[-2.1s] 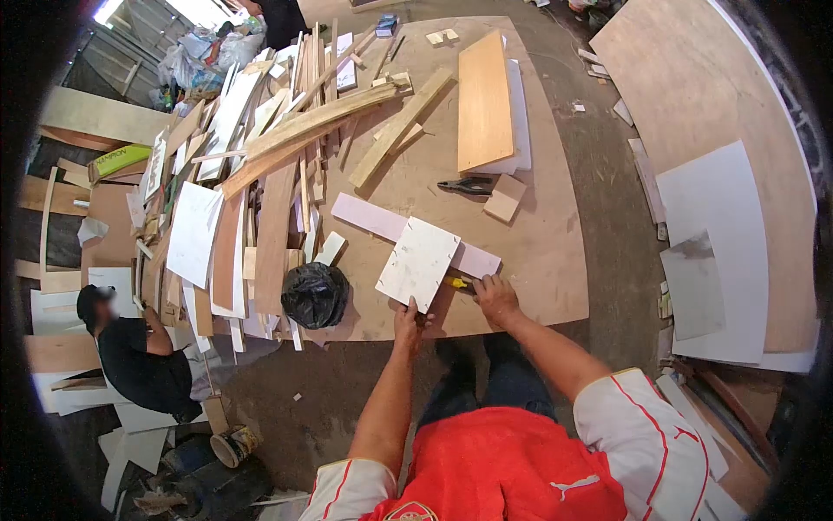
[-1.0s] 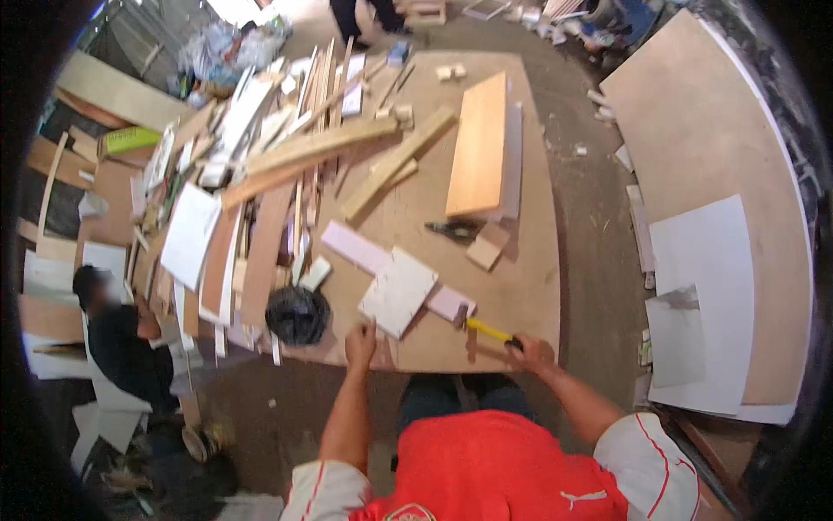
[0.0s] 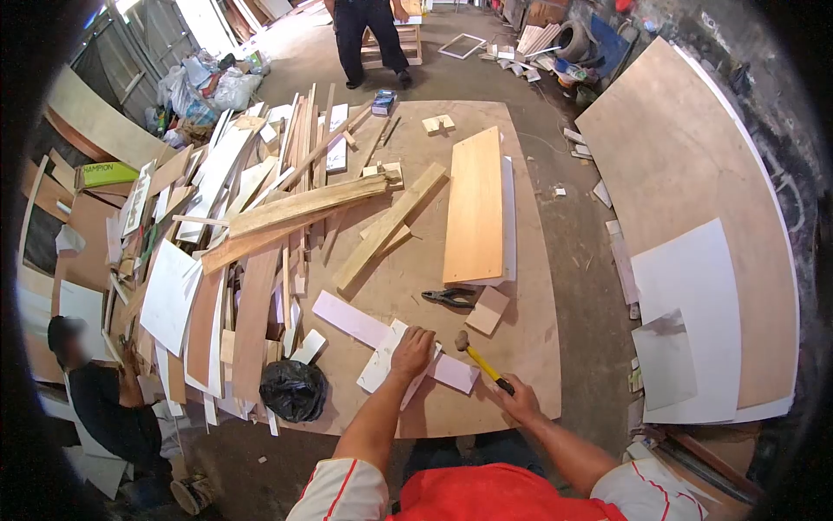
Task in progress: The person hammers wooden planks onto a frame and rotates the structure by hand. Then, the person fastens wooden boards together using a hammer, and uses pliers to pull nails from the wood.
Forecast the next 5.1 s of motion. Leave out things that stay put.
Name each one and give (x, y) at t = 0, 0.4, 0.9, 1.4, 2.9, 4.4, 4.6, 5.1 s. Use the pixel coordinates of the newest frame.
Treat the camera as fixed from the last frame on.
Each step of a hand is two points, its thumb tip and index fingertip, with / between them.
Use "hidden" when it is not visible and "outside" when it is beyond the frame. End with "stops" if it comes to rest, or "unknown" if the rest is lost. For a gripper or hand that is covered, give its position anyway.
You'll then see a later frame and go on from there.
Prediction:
yellow-handled hammer: (484, 365) (482, 356) (462, 333) (437, 320) (488, 343) (540, 348) stops
white wooden panel with nails: (398, 362) (399, 360) (399, 358) (394, 360) (436, 367) (482, 374) stops
left hand: (432, 343)/(433, 333) (432, 338)/(430, 328) (430, 336)/(429, 325) (428, 339)/(427, 329) (395, 340)/(394, 325) (479, 329)/(471, 316) (468, 325)/(461, 316) (457, 324)/(458, 311)
right hand: (496, 390)/(501, 377) (496, 377)/(500, 366) (471, 359)/(479, 353) (435, 352)/(447, 343) (472, 371)/(484, 370) (519, 363)/(524, 363) (521, 364)/(526, 363) (514, 360)/(521, 360)

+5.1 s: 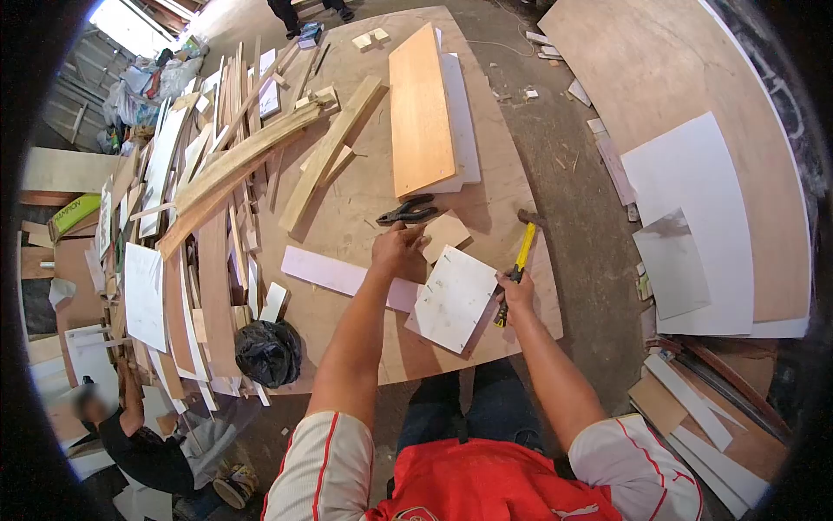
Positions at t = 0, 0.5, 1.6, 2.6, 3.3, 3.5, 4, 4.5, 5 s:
yellow-handled hammer: (522, 254) (523, 254) (492, 262) (497, 260) (478, 260) (485, 257) (477, 261) stops
left hand: (421, 242)/(420, 228) (475, 292)/(475, 277) (464, 293)/(456, 276) stops
right hand: (496, 275)/(505, 274) (500, 274)/(508, 273) (508, 284)/(505, 269) (510, 275)/(507, 259) (499, 277)/(488, 255) stops

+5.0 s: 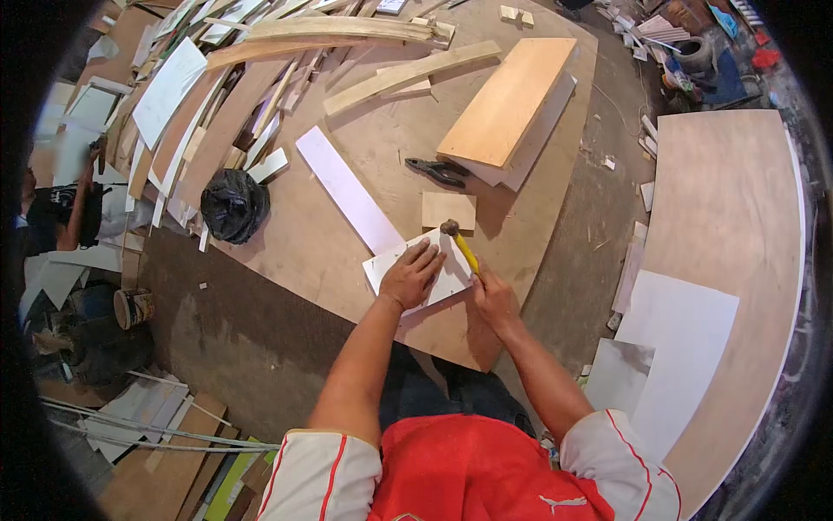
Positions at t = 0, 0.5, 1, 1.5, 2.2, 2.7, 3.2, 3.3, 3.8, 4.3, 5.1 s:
yellow-handled hammer: (466, 253) (500, 290) (486, 308) (499, 310) (478, 252) (507, 255) (498, 239) (501, 246) (499, 252) (494, 252) (463, 272)
white wooden panel with nails: (419, 271) (419, 268) (421, 269) (421, 269) (419, 273) (442, 262) (437, 266) (439, 268) (441, 269) (440, 270) (446, 265)
left hand: (435, 273)/(443, 252) (437, 273)/(445, 255) (440, 274)/(451, 257) (441, 273)/(452, 257) (374, 279)/(364, 280) (408, 266)/(395, 269) (408, 280)/(393, 288) (408, 278)/(391, 283) (409, 277)/(382, 274) (381, 254)/(365, 257) (382, 257)/(367, 260)
right hand: (475, 279)/(478, 257) (503, 313)/(508, 293) (497, 333)/(501, 311) (500, 331)/(506, 308) (464, 270)/(476, 264) (486, 271)/(498, 266) (485, 259)/(498, 256) (486, 265)/(498, 262) (487, 270)/(497, 266) (484, 269)/(496, 267) (469, 296)/(473, 274)

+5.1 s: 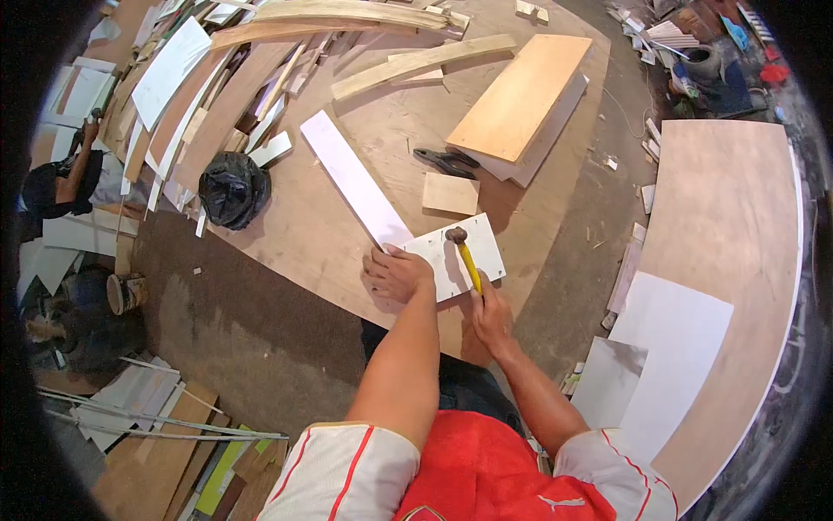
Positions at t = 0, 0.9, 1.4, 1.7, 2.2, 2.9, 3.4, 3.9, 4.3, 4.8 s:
yellow-handled hammer: (470, 267) (462, 263) (464, 260) (464, 261) (469, 262) (515, 267) (496, 295) (486, 295) (489, 272) (448, 254)
left hand: (387, 248)/(371, 250) (390, 247)/(376, 249) (389, 248)/(377, 251) (389, 249)/(376, 252) (389, 249)/(378, 254) (391, 252)/(374, 250) (394, 262)/(390, 264) (397, 215)/(376, 201) stops
right hand: (476, 292)/(480, 269) (472, 290)/(476, 264) (475, 290)/(480, 262) (476, 292)/(480, 265) (472, 289)/(481, 265) (496, 278)/(499, 289) (478, 296)/(479, 307) (463, 298)/(467, 302) (479, 300)/(494, 279) (454, 285)/(461, 258)

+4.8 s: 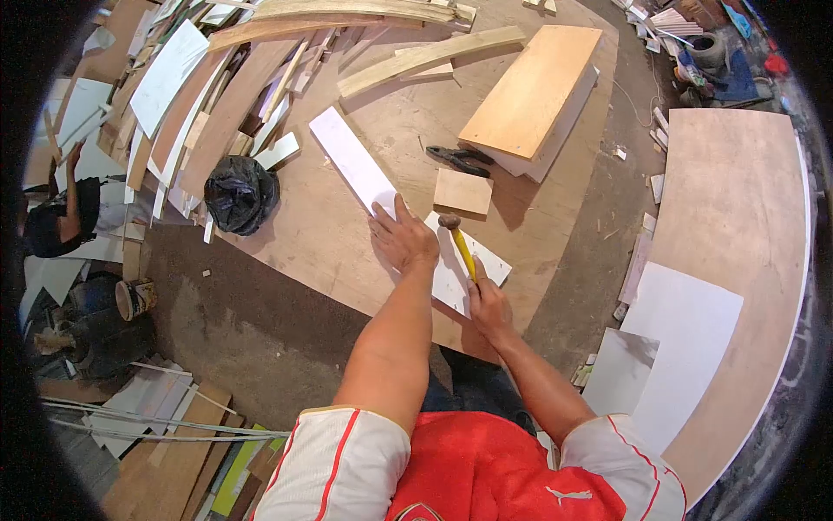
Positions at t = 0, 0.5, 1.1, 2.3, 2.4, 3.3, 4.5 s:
yellow-handled hammer: (465, 254) (468, 250) (464, 251) (489, 315) (491, 312) (462, 241) (479, 230)
white wooden panel with nails: (459, 264) (460, 264) (460, 264) (438, 281) (433, 274) (420, 265) (423, 266)
left hand: (412, 218)/(394, 197) (413, 221)/(396, 199) (413, 217)/(395, 195) (414, 272)/(410, 266) (407, 257)/(399, 253) (447, 279)/(438, 243) (442, 280)/(440, 250)
right hand: (472, 285)/(478, 258) (476, 284)/(482, 254) (470, 284)/(477, 255) (466, 327)/(473, 328) (467, 324)/(474, 324) (466, 272)/(473, 240) (477, 256)/(487, 245)

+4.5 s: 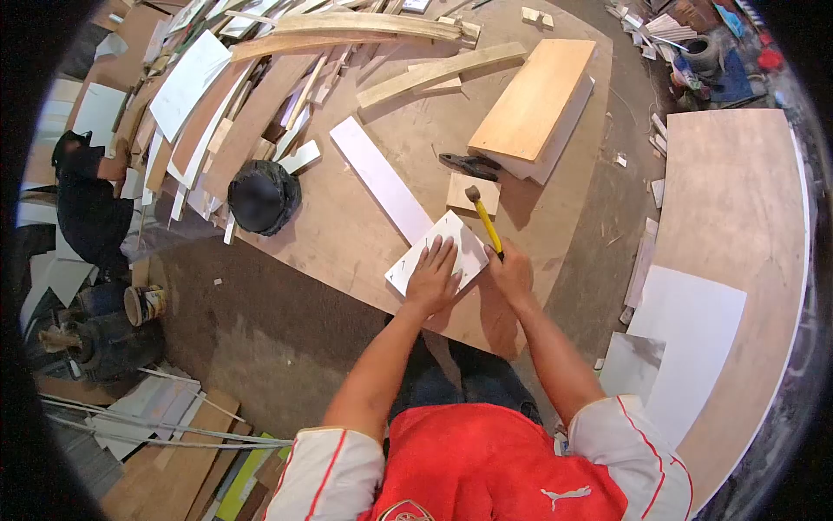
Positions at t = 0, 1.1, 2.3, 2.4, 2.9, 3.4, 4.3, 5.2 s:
yellow-handled hammer: (489, 228) (495, 267) (480, 258) (480, 257) (500, 261) (473, 251) (465, 245) (471, 244)
left hand: (456, 274)/(454, 247) (414, 234)/(399, 244) (419, 230)/(400, 248) (419, 227)/(400, 245) (440, 219)/(418, 217) (425, 250)/(395, 256) stops
right hand: (488, 252)/(497, 241) (483, 290)/(496, 284) (482, 283)/(488, 259) (484, 281)/(491, 257) (500, 286)/(508, 263) (479, 280)/(485, 253) (475, 275)/(478, 246) (480, 275)/(484, 245)

